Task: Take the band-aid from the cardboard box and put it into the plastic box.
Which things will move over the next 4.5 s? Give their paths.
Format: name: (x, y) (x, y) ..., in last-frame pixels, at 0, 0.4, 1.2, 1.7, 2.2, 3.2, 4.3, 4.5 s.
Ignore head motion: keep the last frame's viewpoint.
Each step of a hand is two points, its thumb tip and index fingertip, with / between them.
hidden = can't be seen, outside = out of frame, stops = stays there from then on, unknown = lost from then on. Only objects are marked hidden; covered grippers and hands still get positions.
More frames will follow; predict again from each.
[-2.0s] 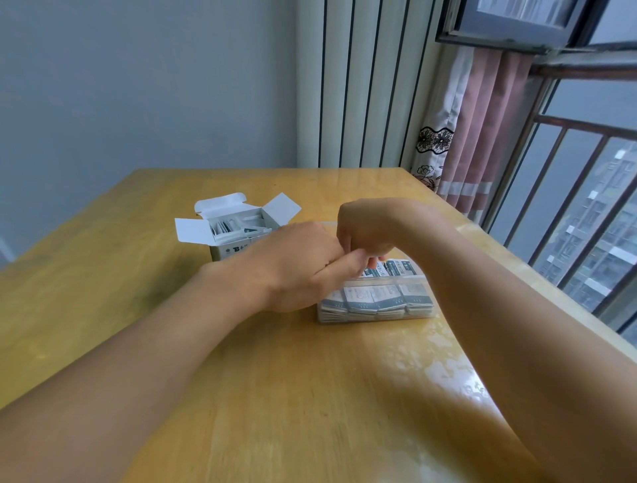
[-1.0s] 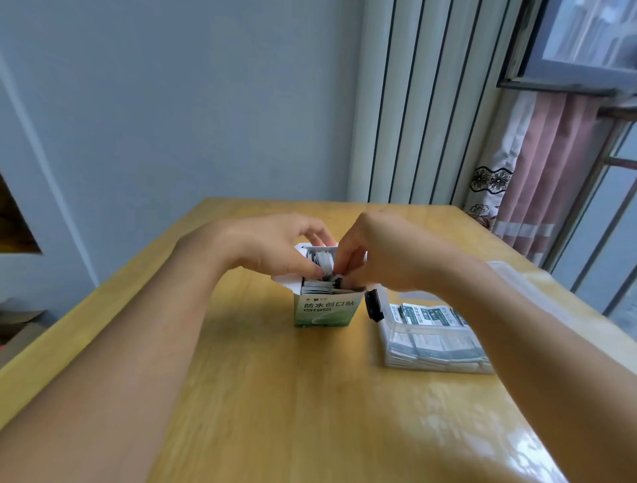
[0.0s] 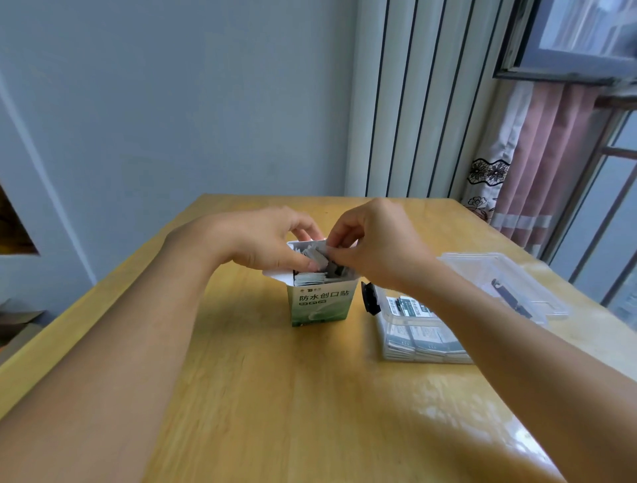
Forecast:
green and white cardboard band-aid box: (321, 290) (337, 286) (337, 286) (337, 286) (337, 286) (337, 286) (322, 282) (325, 282)
small stack of wrapped band-aids: (318, 259) (357, 210) (368, 222) (385, 233) (408, 297) (398, 325) hidden hidden
left hand: (320, 265)/(327, 244) (318, 225)/(305, 231) (358, 177)/(395, 230) (371, 179)/(402, 228) (402, 233)/(399, 264) (412, 226)/(399, 275) (311, 249)/(316, 232) (315, 254)/(323, 227)
right hand: (327, 253)/(330, 251) (374, 194)/(386, 190) (377, 197)/(371, 181) (392, 203)/(374, 198) (410, 267)/(400, 272) (384, 308)/(392, 295) (330, 261)/(337, 253) (334, 253)/(342, 254)

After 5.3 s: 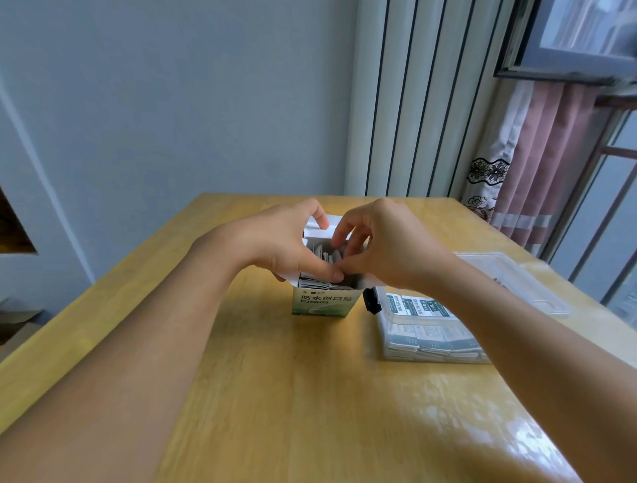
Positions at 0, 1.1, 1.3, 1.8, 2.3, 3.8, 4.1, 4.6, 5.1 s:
bunch of wrapped band-aids: hidden hidden hidden (340, 251) (347, 171) (331, 205) (314, 195) (307, 189) (303, 183)
left hand: (344, 278)/(329, 226) (330, 266)/(327, 221) (329, 265)/(327, 221) (321, 258)/(318, 228) (299, 138)/(311, 201) (318, 178)/(359, 197) (300, 167)/(340, 186) (295, 159)/(332, 182) (289, 155)/(328, 177)
right hand: (330, 275)/(332, 250) (325, 271)/(326, 259) (327, 274)/(325, 254) (338, 249)/(343, 245) (373, 167)/(375, 168) (376, 260)/(392, 250) (388, 259)/(392, 254) (377, 275)/(371, 256) (385, 271)/(381, 261)

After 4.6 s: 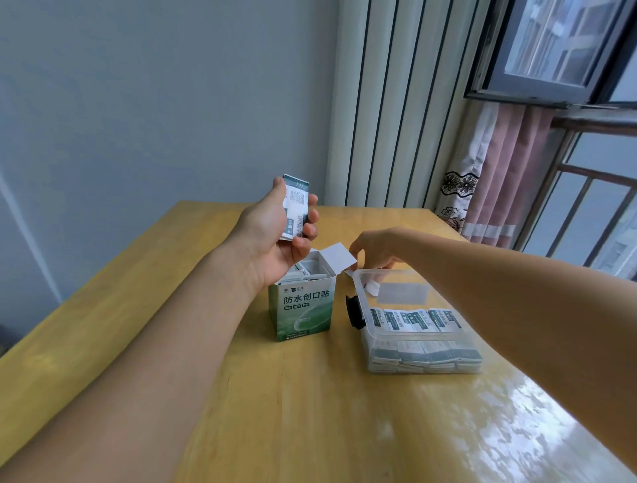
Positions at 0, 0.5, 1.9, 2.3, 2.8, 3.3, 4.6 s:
bunch of wrapped band-aids: (294, 208) (288, 203) (337, 209) (345, 217) (349, 233) (384, 240) (445, 263)
single wrapped band-aid: (369, 285) (368, 284) (422, 198) (417, 215) (375, 245) hidden hidden
left hand: (282, 179)/(318, 202) (276, 175)/(315, 198) (367, 191)/(364, 208) (377, 203)/(371, 214) (363, 210)/(372, 235) (384, 237)/(389, 253) (420, 226)/(418, 261)
right hand: (359, 287)/(352, 268) (366, 283)/(363, 273) (371, 216)/(358, 232) (398, 223)/(393, 229) (357, 252)/(366, 222) (371, 199)/(363, 209) (444, 232)/(433, 236)

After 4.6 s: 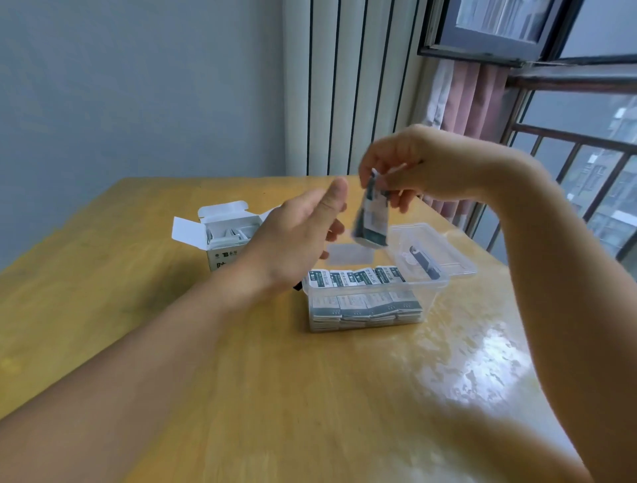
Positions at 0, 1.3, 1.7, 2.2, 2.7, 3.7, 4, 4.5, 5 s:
green and white cardboard band-aid box: (235, 247) (235, 247) (235, 247) (227, 265) (229, 263) (231, 258) stops
bunch of wrapped band-aids: (372, 212) (396, 286) (404, 287) stops
small stack of wrapped band-aids: hidden hidden hidden hidden (240, 238) (267, 185) (278, 205) (275, 194) (294, 192)
left hand: (341, 173)/(351, 215) (369, 252)/(347, 278) (258, 160)/(265, 170) (228, 241)/(236, 219) (230, 234)/(232, 226) (256, 149)/(277, 167) (288, 161)/(301, 183) (291, 183)/(299, 179) (308, 179)/(310, 173)
right hand: (379, 184)/(367, 189) (391, 269)/(378, 260) (320, 203)/(304, 196) (251, 241)/(243, 237) (251, 232)/(249, 233) (283, 142)/(283, 146) (290, 168)/(276, 159) (262, 248)/(247, 132) (296, 201)/(277, 137)

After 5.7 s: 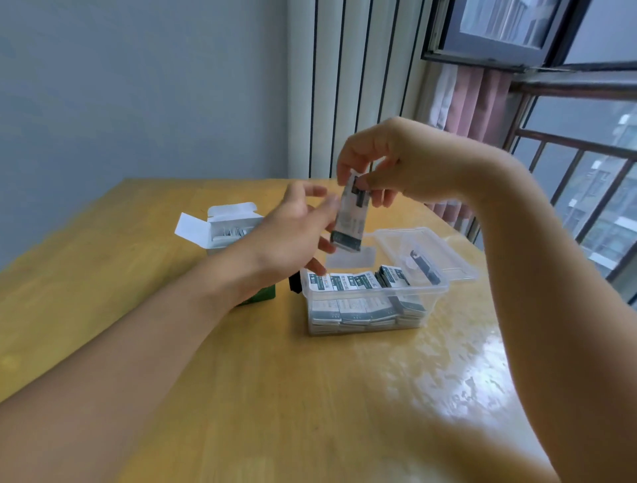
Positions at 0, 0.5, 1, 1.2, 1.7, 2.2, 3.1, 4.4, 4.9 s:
small stack of wrapped band-aids: (351, 212) (379, 280) (377, 290) stops
small stack of wrapped band-aids: hidden hidden hidden hidden hidden hidden hidden (252, 231) (266, 195)
left hand: (339, 190)/(334, 191) (343, 234)/(350, 253) (347, 233)/(350, 255) (347, 232)/(354, 251) (348, 231)/(352, 249) (320, 190)/(327, 208) (224, 236)/(220, 237) (227, 198)/(228, 211) (231, 204)/(231, 210)
right hand: (363, 182)/(345, 184) (379, 248)/(363, 258) (372, 266)/(353, 271) (374, 271)/(354, 269) (369, 275)/(347, 267) (359, 240)/(334, 227) (251, 237)/(250, 239) (258, 218)/(248, 203) (279, 164)/(267, 158)

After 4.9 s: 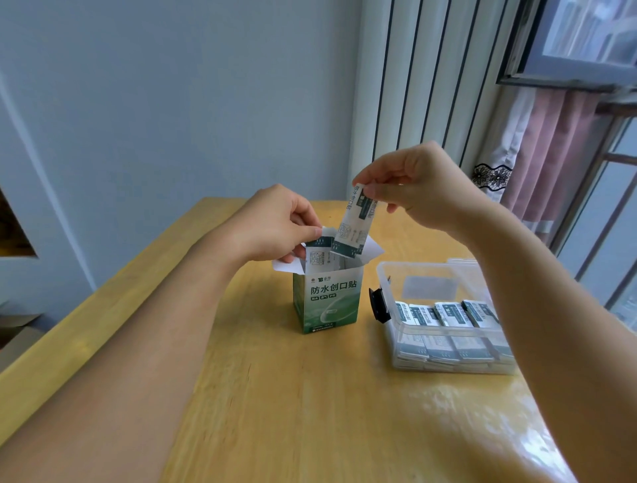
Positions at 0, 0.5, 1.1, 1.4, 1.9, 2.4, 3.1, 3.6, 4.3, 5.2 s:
small stack of wrapped band-aids: (354, 221) (342, 234) (371, 200) (375, 209) (377, 207) (401, 230) (461, 271) (441, 315) (438, 329) (442, 330)
left hand: (320, 229)/(319, 234) (328, 210)/(326, 218) (346, 169)/(355, 181) (360, 172)/(400, 194) (393, 200)/(380, 183) (414, 227)/(386, 195) (444, 242)/(429, 230) (448, 290)/(413, 324) (457, 295)/(395, 322) (322, 228)/(319, 230)
right hand: (369, 192)/(358, 186) (352, 204)/(341, 200) (374, 170)/(363, 162) (380, 176)/(368, 171) (385, 173)/(357, 149) (408, 205)/(378, 169) (459, 245)/(435, 241) (438, 287)/(414, 285) (435, 297)/(405, 289) (355, 238)/(348, 234)

